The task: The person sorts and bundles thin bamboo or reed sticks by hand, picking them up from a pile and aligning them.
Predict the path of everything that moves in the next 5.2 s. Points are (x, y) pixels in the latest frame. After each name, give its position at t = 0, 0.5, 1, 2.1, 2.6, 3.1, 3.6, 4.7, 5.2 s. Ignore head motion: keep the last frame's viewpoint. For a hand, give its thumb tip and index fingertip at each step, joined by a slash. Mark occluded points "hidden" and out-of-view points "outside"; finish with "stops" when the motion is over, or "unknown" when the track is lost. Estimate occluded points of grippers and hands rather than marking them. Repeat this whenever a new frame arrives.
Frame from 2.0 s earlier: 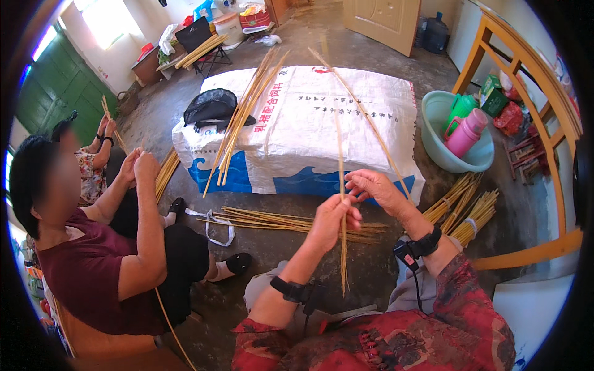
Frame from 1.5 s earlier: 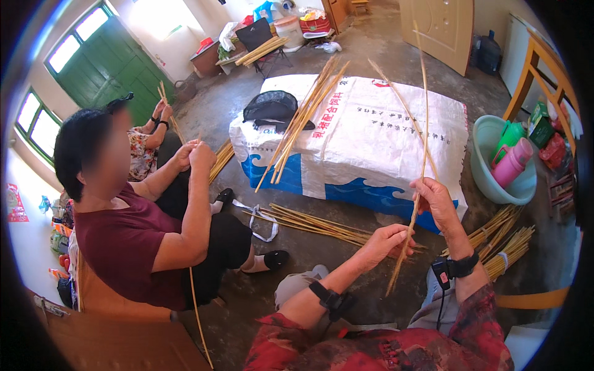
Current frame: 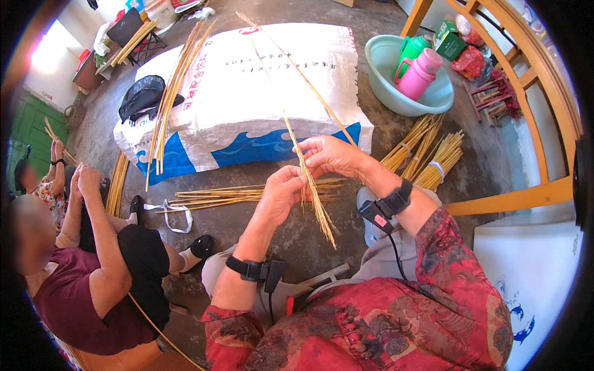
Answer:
long reed stalk with seed head: (293, 139) (295, 138) (285, 145) (285, 138) (286, 145) (280, 140) (279, 129) (283, 133) (282, 128)
left hand: (305, 176)/(304, 175) (299, 176)/(301, 178) (281, 156)/(292, 156) (286, 138)/(296, 138) (290, 146)/(295, 151) (287, 149)/(295, 152) (293, 148)/(299, 154) (290, 139)/(295, 146) (293, 139)/(297, 145)
right hand: (307, 164)/(294, 154) (309, 164)/(299, 161) (306, 186)/(298, 187) (308, 176)/(298, 189) (302, 172)/(300, 175) (303, 181)/(300, 178) (311, 180)/(307, 176) (321, 184)/(313, 170) (308, 170)/(310, 169)

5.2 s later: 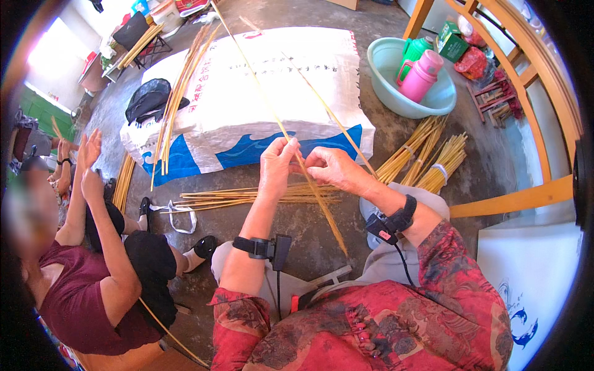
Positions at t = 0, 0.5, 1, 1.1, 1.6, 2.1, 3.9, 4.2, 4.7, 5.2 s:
long reed stalk with seed head: (283, 130) (289, 128) (297, 135) (299, 138) (297, 149) (298, 150) (292, 142) (289, 145) stops
left hand: (294, 140)/(297, 147) (304, 148)/(306, 149) (310, 153)/(311, 151) (312, 156)/(313, 151) (307, 162)/(310, 150) (304, 163)/(308, 146) (306, 167)/(306, 154) (300, 168)/(301, 155) (297, 165)/(298, 151) (308, 175)/(308, 156)
right hand: (309, 172)/(310, 170) (311, 168)/(312, 168) (315, 168)/(312, 165) (315, 166)/(312, 163) (308, 164)/(307, 162) (308, 161)/(305, 160) (304, 155)/(302, 155) (299, 159)/(298, 156) (304, 171)/(302, 167) (305, 168)/(303, 164)

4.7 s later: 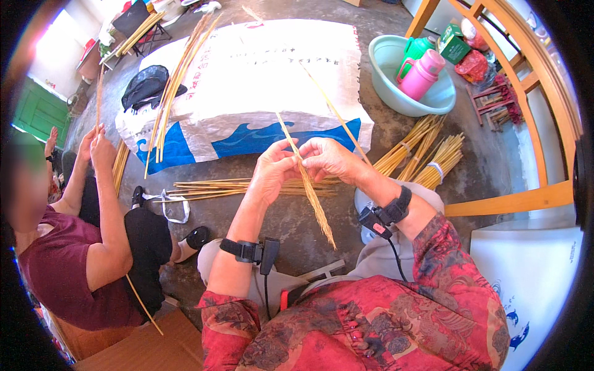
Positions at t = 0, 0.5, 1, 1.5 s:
left hand: (295, 156)/(296, 141) (307, 166)/(306, 147) (297, 164)/(302, 151) (299, 164)/(301, 159)

